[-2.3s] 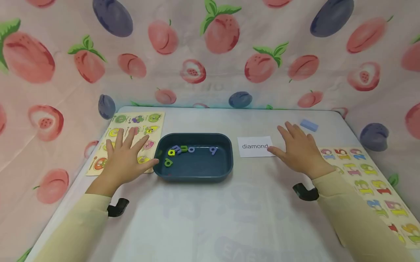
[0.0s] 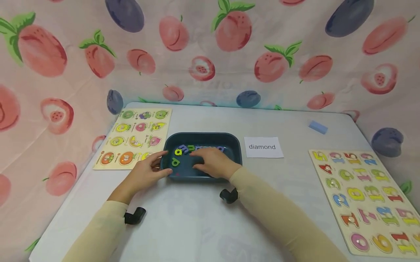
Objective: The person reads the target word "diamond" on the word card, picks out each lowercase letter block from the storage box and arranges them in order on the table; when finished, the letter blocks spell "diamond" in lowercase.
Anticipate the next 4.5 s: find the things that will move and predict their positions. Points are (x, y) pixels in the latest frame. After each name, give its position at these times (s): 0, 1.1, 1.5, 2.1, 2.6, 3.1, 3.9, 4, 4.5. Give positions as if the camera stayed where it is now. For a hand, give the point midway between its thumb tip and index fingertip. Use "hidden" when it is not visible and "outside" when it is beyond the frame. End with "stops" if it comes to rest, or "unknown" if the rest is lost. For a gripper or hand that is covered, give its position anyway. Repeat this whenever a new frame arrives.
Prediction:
green letter d block: (175, 162) (176, 162) (177, 163) (180, 162) (183, 162) (185, 164) (194, 158) (198, 154) (234, 141)
right hand: (192, 161) (177, 162) (179, 164) (179, 163) (181, 162) (183, 162) (193, 155) (197, 153) (233, 140)

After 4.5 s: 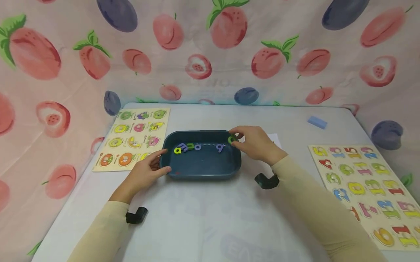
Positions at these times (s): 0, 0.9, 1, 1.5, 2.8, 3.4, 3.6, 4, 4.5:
green letter d block: (232, 139) (253, 152) (253, 153) (252, 156) stops
right hand: (231, 138) (253, 149) (253, 151) (252, 155) (250, 152) (251, 152) (253, 149) (257, 144) (249, 145)

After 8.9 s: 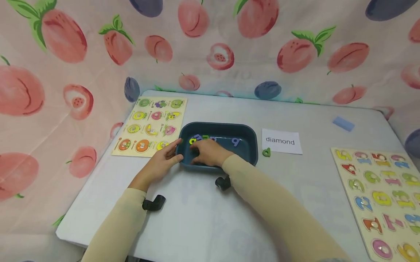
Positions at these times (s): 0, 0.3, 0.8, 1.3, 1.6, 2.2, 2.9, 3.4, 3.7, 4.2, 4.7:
dark red letter i block: hidden hidden hidden hidden (206, 153) (209, 151) (211, 151) (210, 150) (210, 151) (209, 149) (227, 141)
right hand: (191, 155) (190, 155) (192, 153) (205, 150) (207, 150) (209, 149) (210, 150) (210, 151) (209, 151) (209, 149) (226, 143)

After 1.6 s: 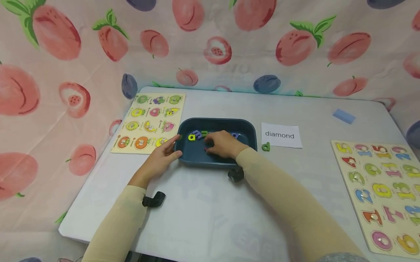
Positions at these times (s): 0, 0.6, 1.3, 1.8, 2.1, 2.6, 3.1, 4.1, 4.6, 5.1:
dark red letter i block: (205, 149) (208, 147) (210, 147) (209, 147) (209, 147) (208, 145) (226, 137) (278, 140) (275, 144) (273, 145)
right hand: (206, 146) (208, 146) (209, 146) (209, 147) (208, 147) (208, 146) (225, 139) (277, 141) (274, 145) (273, 146)

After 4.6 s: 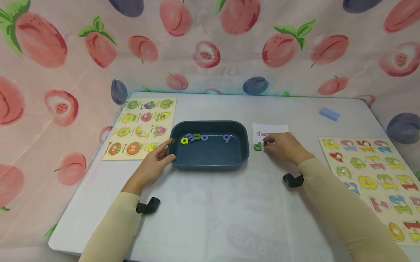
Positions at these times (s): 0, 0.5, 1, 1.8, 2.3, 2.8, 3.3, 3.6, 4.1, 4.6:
right hand: (265, 144) (264, 145) (264, 145) (266, 136) (252, 135) (233, 138) (217, 141) (211, 137) (203, 129) (198, 130)

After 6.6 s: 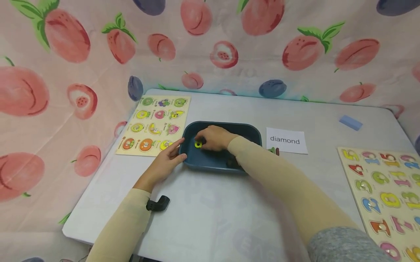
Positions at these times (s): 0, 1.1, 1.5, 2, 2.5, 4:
yellow letter a block: (198, 145) (198, 145) (197, 143) (204, 137) (227, 131) (289, 149)
right hand: (199, 144) (199, 145) (198, 143) (205, 137) (230, 132) (291, 149)

